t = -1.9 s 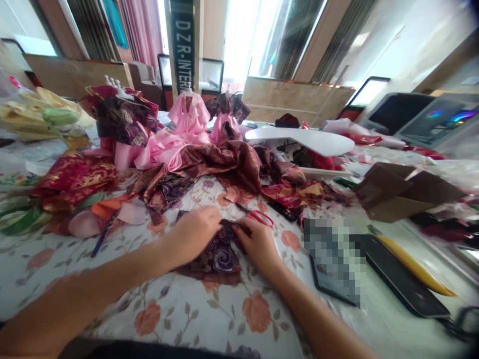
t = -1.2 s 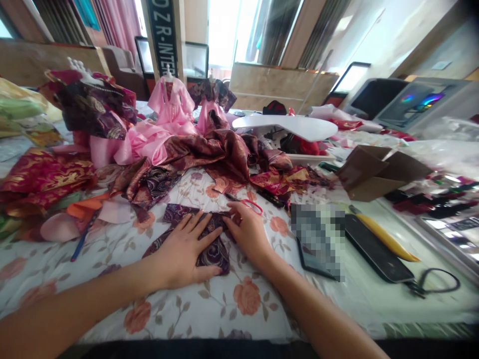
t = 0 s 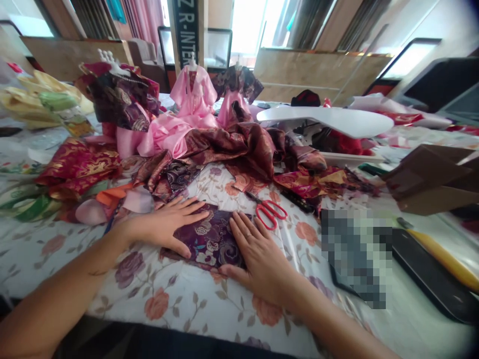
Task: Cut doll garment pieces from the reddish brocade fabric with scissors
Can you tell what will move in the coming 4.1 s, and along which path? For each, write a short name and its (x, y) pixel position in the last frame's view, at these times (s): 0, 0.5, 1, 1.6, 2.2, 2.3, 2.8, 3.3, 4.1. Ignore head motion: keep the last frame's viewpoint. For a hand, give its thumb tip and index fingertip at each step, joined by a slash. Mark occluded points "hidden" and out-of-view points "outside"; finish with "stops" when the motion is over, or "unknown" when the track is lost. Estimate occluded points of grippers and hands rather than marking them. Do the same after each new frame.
purple and red brocade garment piece: (208, 239) (208, 239) (208, 239) (208, 239) (216, 241) (216, 240) (207, 242) (210, 219) (193, 241)
left hand: (191, 255)/(210, 213) (174, 259)/(203, 214) (173, 258)/(202, 210) (186, 239)/(202, 209) (181, 257)/(199, 255) (178, 253)/(200, 254) (195, 203)/(196, 199) (209, 168)/(211, 157) (177, 225)/(198, 210)
right hand: (220, 268)/(229, 219) (222, 261)/(228, 218) (250, 223)/(245, 219) (242, 239)/(240, 232) (251, 281)/(245, 276) (251, 273)/(247, 277) (253, 229)/(254, 231) (257, 177)/(257, 180) (268, 203)/(274, 204)

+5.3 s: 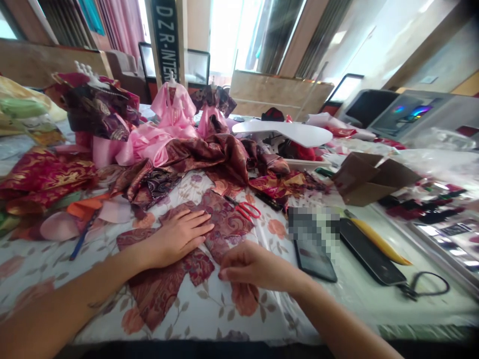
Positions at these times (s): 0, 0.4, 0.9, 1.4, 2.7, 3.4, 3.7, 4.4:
purple and red brocade garment piece: (186, 247) (183, 251) (186, 248) (186, 248) (181, 247) (174, 239) (178, 235) (185, 224)
left hand: (204, 238)/(216, 227) (203, 240)/(212, 217) (202, 259)/(217, 222) (202, 259)/(217, 222) (190, 233)/(200, 210) (199, 240)/(209, 213) (209, 257)/(221, 224) (221, 228)/(219, 205)
right hand: (220, 267)/(226, 280) (216, 267)/(202, 240) (221, 284)/(219, 229) (235, 269)/(229, 241) (219, 250)/(215, 244) (232, 250)/(227, 232) (207, 261)/(214, 219) (223, 248)/(224, 220)

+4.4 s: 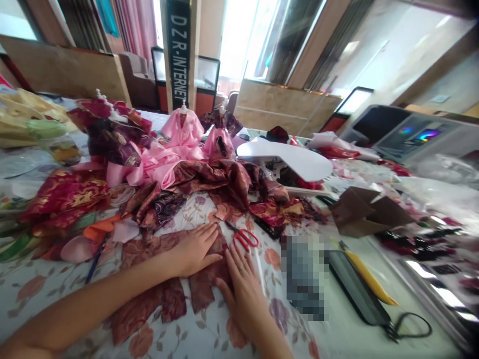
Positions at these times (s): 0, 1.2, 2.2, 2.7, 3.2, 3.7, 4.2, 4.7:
purple and red brocade garment piece: (183, 272) (183, 272) (183, 272) (187, 272) (180, 233) (198, 211) (205, 212) (205, 212)
long reddish brocade scrap: (269, 189) (275, 193) (290, 147) (296, 146) (290, 263) (220, 283) (199, 272) (179, 229)
left hand: (222, 260)/(221, 233) (226, 268)/(233, 240) (225, 265)/(232, 239) (224, 261)/(218, 234) (195, 201)/(191, 202) (181, 192)/(180, 192) (190, 233)/(190, 233) (164, 202)/(166, 200)
right hand: (222, 279)/(224, 251) (282, 188)/(285, 187) (333, 115)/(326, 113) (367, 100)/(357, 88) (333, 215)/(345, 206) (193, 238)/(184, 234) (208, 246)/(211, 222) (238, 250)/(243, 254)

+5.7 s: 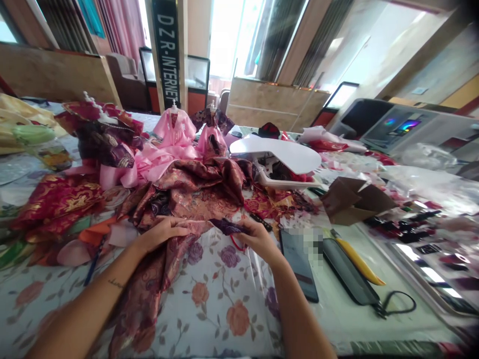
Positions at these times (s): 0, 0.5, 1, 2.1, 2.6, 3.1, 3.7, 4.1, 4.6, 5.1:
long reddish brocade scrap: (168, 249) (167, 252) (169, 253) (189, 215) (178, 226) (176, 222) (166, 239) (171, 244) (177, 261) (177, 276)
red-handled scissors: (237, 239) (237, 239) (237, 239) (237, 239) (237, 239) (237, 239) (231, 233) (223, 247) (206, 253) (206, 253)
left hand: (189, 231)/(196, 231) (197, 225)/(204, 224) (199, 239)/(193, 242) (145, 201)/(147, 198) (163, 215)/(164, 200) (180, 228)/(180, 224) (180, 219)/(184, 218) (187, 219)/(193, 219) (193, 231)/(191, 234) (196, 241)/(195, 243)
right hand: (232, 232)/(233, 234) (238, 223)/(235, 221) (233, 223)/(230, 221) (278, 216)/(273, 211) (257, 208)/(253, 203) (247, 188)/(242, 188) (239, 238)/(243, 240) (229, 248)/(227, 258) (208, 246)/(195, 270) (207, 249)/(195, 268)

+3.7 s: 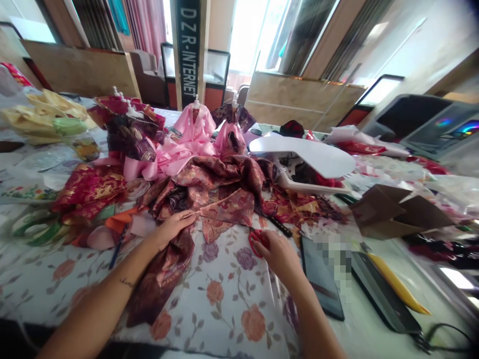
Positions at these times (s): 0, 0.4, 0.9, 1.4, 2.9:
long reddish brocade scrap: (183, 234) (189, 240) (196, 259) (195, 273) hidden
red-handled scissors: (256, 237) (260, 256) (233, 258) (232, 258) (250, 264)
left hand: (198, 216)/(201, 215) (207, 217)/(211, 218) (212, 230)/(209, 232) (214, 240)/(213, 242) unknown
right hand: (256, 242)/(260, 244) (251, 252)/(246, 261) (227, 247)/(213, 270) (227, 250)/(213, 268) (236, 256)/(232, 247)

